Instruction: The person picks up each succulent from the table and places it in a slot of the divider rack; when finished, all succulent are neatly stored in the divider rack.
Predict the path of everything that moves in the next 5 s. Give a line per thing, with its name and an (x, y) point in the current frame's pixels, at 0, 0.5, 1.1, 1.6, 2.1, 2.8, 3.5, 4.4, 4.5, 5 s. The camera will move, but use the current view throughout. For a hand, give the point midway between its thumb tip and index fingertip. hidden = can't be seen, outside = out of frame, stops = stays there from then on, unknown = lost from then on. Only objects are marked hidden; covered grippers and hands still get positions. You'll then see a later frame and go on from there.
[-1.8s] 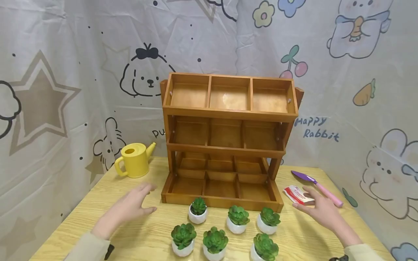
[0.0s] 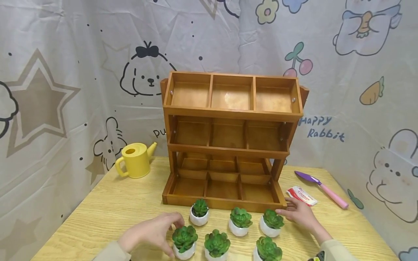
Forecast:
succulent in white pot: (185, 242) (185, 242) (185, 241) (184, 241) (184, 239) (177, 209) (184, 185) (188, 182) stops
left hand: (181, 239) (184, 239) (186, 241) (186, 241) (186, 239) (180, 208) (185, 185) (189, 183) stops

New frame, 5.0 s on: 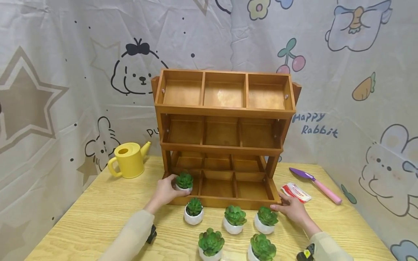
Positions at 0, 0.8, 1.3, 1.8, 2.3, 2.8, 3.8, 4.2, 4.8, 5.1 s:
left hand: (185, 184) (185, 186) (185, 187) (185, 185) (185, 186) (181, 182) (193, 208) (196, 209) stops

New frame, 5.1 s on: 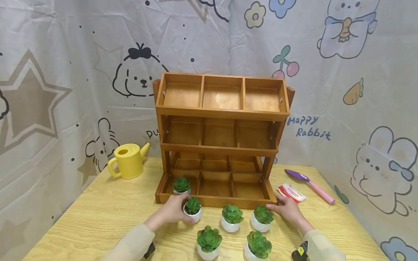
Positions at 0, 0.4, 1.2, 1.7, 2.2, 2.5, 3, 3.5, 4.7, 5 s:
small dark succulent in white pot: (193, 210) (193, 210) (200, 205) (207, 195) (213, 188) (214, 185) (214, 185) (218, 185) stops
left hand: (194, 210) (195, 211) (201, 205) (208, 197) (214, 188) (215, 185) (216, 185) stops

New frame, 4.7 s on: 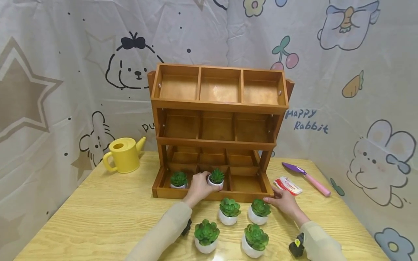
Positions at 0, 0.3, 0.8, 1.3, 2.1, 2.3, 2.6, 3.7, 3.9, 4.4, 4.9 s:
left hand: (216, 179) (217, 181) (217, 181) (216, 180) (216, 181) (215, 181) (215, 181) (214, 181) (213, 179) (211, 182) (215, 216)

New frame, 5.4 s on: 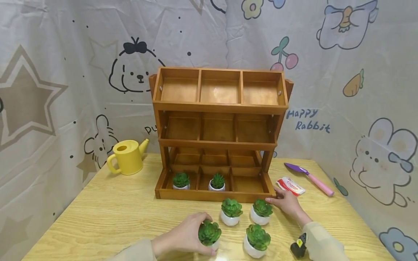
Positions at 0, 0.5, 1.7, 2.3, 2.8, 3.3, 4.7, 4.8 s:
succulent in white pot: (209, 237) (209, 236) (209, 238) (209, 235) (207, 226) (205, 216) (218, 189) (219, 188)
left hand: (214, 233) (211, 236) (210, 237) (209, 234) (208, 226) (206, 216) (219, 192) (220, 191)

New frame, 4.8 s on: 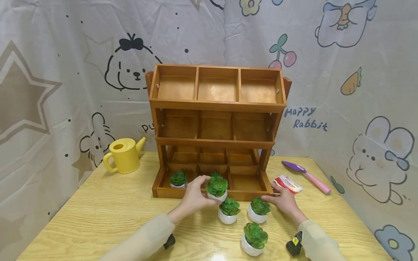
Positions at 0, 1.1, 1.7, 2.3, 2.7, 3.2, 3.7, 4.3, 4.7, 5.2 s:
succulent in white pot: (217, 187) (237, 183) (241, 180) (244, 177) (247, 176) (249, 178) (250, 178) (251, 181) stops
left hand: (218, 190) (236, 183) (239, 179) (243, 176) (244, 177) (247, 179) (248, 178) (247, 179) (246, 180) (244, 183)

